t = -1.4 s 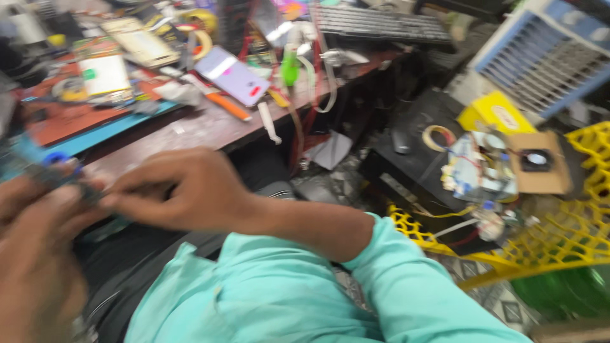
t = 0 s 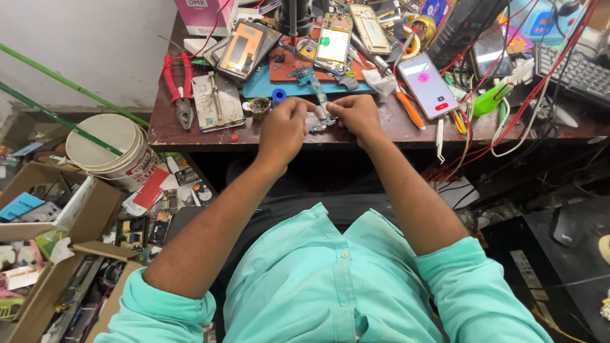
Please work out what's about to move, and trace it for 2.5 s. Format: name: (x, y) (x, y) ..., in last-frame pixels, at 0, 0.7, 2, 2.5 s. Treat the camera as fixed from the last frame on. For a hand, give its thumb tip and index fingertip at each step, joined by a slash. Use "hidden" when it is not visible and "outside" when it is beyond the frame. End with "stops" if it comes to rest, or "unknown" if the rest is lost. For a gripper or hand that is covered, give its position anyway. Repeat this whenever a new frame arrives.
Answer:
smartphone with lit screen: (427, 86) (427, 86) (428, 81) (411, 60)
left hand: (307, 101)/(316, 108) (328, 161)/(327, 141) (325, 165)/(326, 144) (341, 125)/(344, 114)
right hand: (314, 94)/(316, 96) (454, 78)/(448, 69) (411, 110)/(458, 49) (374, 94)/(414, 62)

